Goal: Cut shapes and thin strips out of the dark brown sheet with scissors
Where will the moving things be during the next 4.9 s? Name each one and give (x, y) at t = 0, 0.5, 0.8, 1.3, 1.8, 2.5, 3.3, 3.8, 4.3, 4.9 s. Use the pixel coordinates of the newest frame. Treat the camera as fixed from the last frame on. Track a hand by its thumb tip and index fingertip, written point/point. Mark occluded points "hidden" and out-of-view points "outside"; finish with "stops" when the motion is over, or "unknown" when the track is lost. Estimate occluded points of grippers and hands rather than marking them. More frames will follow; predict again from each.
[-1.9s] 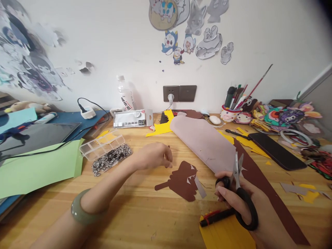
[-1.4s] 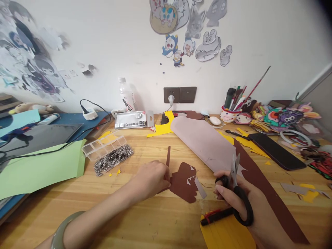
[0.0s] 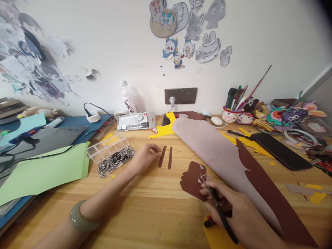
black-handled scissors: (216, 202) (248, 179) (259, 178) (273, 178) (234, 180) (264, 151) (232, 184) (227, 188) (233, 193) (228, 170)
brown scalloped cutout: (194, 181) (194, 181) (199, 182) (191, 168) (195, 150) (210, 189) outside outside outside (208, 181)
large brown sheet with pale backing: (228, 160) (228, 160) (228, 160) (228, 160) (222, 151) (238, 149) (224, 149) (238, 150) stops
yellow scalloped cutout: (219, 237) (219, 237) (219, 237) (219, 237) (219, 237) (219, 237) (224, 235) (189, 217) (170, 206) (169, 212)
black and red pen: (218, 219) (218, 219) (218, 219) (218, 219) (218, 219) (218, 219) (218, 219) (219, 224) (200, 207) (200, 207)
left hand: (161, 152)/(160, 151) (188, 170)/(189, 167) (195, 176)/(191, 170) (188, 164)/(195, 159) (189, 156)/(186, 153) (266, 200)/(260, 191) outside outside outside (203, 174)/(208, 168)
right hand: (210, 203)/(204, 188) (229, 175)/(228, 168) (236, 171)/(234, 165) (247, 170)/(246, 164) (238, 184)/(230, 169) (259, 147)/(261, 142) (229, 190)/(220, 165) (219, 184)/(217, 164) (224, 195)/(222, 168) (216, 171)/(215, 161)

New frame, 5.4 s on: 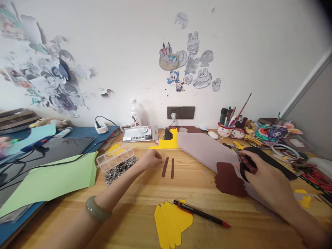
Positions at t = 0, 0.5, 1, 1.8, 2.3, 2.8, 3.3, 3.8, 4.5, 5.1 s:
black-handled scissors: (243, 161) (236, 172) (227, 175) (233, 182) (227, 197) (226, 197) (226, 198) (226, 198) (227, 196) (237, 184)
thin brown strip: (165, 167) (169, 162) (207, 164) (212, 179) (216, 184) (214, 182) (213, 181) (211, 180) (211, 178) (207, 171)
left hand: (162, 157)/(162, 155) (170, 158)/(171, 157) (208, 163)/(205, 165) (207, 166)/(207, 170) (210, 170)/(208, 174) (208, 170)/(205, 174) (206, 169)/(206, 173) (207, 168)/(206, 171) (207, 168)/(206, 171) (202, 161)/(204, 165)
right hand: (241, 165)/(240, 153) (228, 173)/(230, 161) (213, 177)/(211, 167) (220, 183)/(217, 173) (214, 205)/(211, 206) (216, 208)/(208, 205) (217, 208)/(206, 201) (217, 207)/(208, 203) (214, 204)/(211, 203) (218, 183)/(220, 175)

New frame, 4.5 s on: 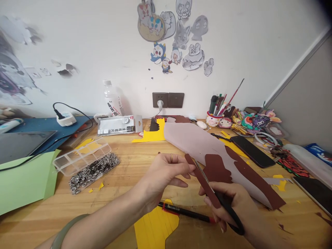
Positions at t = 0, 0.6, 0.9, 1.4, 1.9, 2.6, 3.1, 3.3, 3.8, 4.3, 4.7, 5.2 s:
black-handled scissors: (217, 194) (230, 181) (227, 182) (217, 191) (215, 196) (215, 198) (216, 198) (215, 197) (214, 197) (213, 194) (215, 199) (214, 198)
thin brown strip: (202, 181) (197, 169) (196, 169) (200, 171) (198, 173) (197, 175) (197, 174) (197, 174) (197, 173) (196, 173) (199, 176) (199, 179)
left hand: (197, 168)/(197, 171) (191, 158)/(194, 162) (198, 170)/(199, 170) (200, 169)/(201, 172) (196, 172)/(198, 174) (194, 173)/(197, 176) (194, 173)/(197, 176) (194, 173)/(197, 176) (194, 174)/(196, 177) (194, 166)/(196, 169) (197, 169)/(195, 171) (197, 173)/(196, 176)
right hand: (203, 203)/(200, 202) (209, 181)/(210, 172) (208, 184)/(210, 173) (202, 194)/(198, 193) (203, 205)/(196, 200) (201, 203)/(200, 208) (199, 199)/(200, 205) (201, 199)/(200, 205) (201, 199)/(202, 207) (202, 197)/(202, 205) (203, 206)/(198, 204) (202, 205)/(203, 207)

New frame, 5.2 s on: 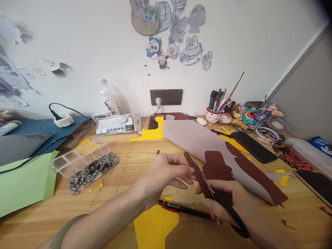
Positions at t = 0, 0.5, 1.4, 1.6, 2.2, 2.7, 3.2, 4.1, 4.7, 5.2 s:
black-handled scissors: (214, 196) (214, 195) (213, 194) (214, 195) (222, 182) (232, 178) (241, 170) (229, 173) (229, 170) (235, 166)
thin brown strip: (199, 177) (199, 177) (198, 176) (198, 176) (197, 169) (196, 166) (198, 165) (192, 181) (148, 149) (148, 157)
left hand: (196, 170)/(195, 174) (196, 171)/(197, 175) (196, 171)/(196, 175) (196, 170)/(196, 175) (196, 165)/(196, 170) (192, 161)/(190, 161) (188, 162)/(185, 159) (191, 161)/(205, 183) (155, 143)/(156, 142) (144, 153)/(152, 144)
right hand: (202, 202)/(203, 205) (201, 199)/(201, 203) (202, 197)/(199, 203) (202, 197)/(199, 202) (207, 187)/(201, 175) (211, 177)/(211, 166) (218, 170)/(220, 159) (212, 173)/(211, 164) (210, 172)/(213, 165) (216, 165)/(218, 159)

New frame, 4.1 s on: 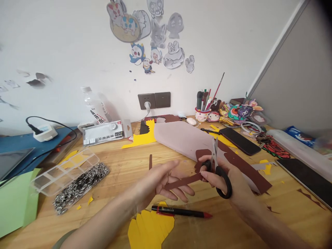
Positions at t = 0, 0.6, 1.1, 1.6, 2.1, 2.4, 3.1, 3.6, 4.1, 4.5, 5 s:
black-handled scissors: (216, 170) (216, 167) (221, 163) (254, 144) (252, 149) (257, 144) (233, 156) (224, 164) (266, 142) (272, 161) (278, 155)
thin brown strip: (184, 182) (140, 154) (140, 163) stops
small brown scrap with pale backing: hidden hidden hidden (238, 187) (238, 187) (230, 178) (204, 152) (202, 160) (191, 160) (190, 164) (231, 202)
jagged brown offcut: (310, 199) (310, 199) (310, 199) (310, 199) (310, 199) (310, 199) (310, 199) (310, 199) (310, 199) (310, 199) (252, 156)
left hand: (179, 163)/(195, 183) (145, 148)/(147, 147) (136, 159)/(143, 149) (138, 162)/(146, 148) (214, 172)/(218, 175) (247, 190)/(243, 195) (214, 150)/(213, 154) (209, 162)/(210, 164) (197, 156)/(197, 162) (199, 159)/(197, 164) (247, 168)/(242, 173)
right hand: (201, 172)/(200, 163) (199, 171)/(201, 164) (204, 164)/(206, 157) (239, 140)/(239, 135) (256, 142)/(252, 140) (254, 142)/(250, 139) (223, 159)/(221, 153) (209, 170)/(213, 159) (251, 142)/(248, 138) (268, 155)/(260, 151) (260, 154)/(253, 151)

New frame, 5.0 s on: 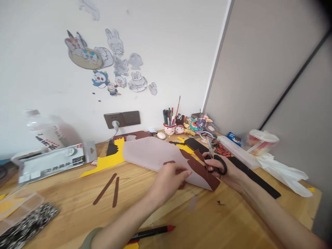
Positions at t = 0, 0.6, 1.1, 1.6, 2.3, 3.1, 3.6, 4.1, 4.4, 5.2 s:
black-handled scissors: (214, 157) (160, 171) (163, 174) (171, 172) (159, 185) (160, 184) (159, 185) (158, 188) (157, 187) (160, 186)
jagged brown offcut: (203, 160) (146, 169) (146, 172) (143, 166) (141, 168) stops
left hand: (193, 172)/(192, 177) (143, 164)/(138, 165) (143, 171)/(143, 169) (139, 166)/(139, 161) (137, 166)/(135, 167) (137, 168)/(133, 172) stops
right hand: (204, 159)/(201, 156) (146, 182)/(151, 170) (148, 182)/(154, 171) (158, 174)/(160, 165) (147, 194)/(146, 183) (154, 194)/(147, 183) (153, 197)/(146, 185) (149, 199)/(146, 189) (149, 196)/(147, 194) (153, 197)/(147, 186)

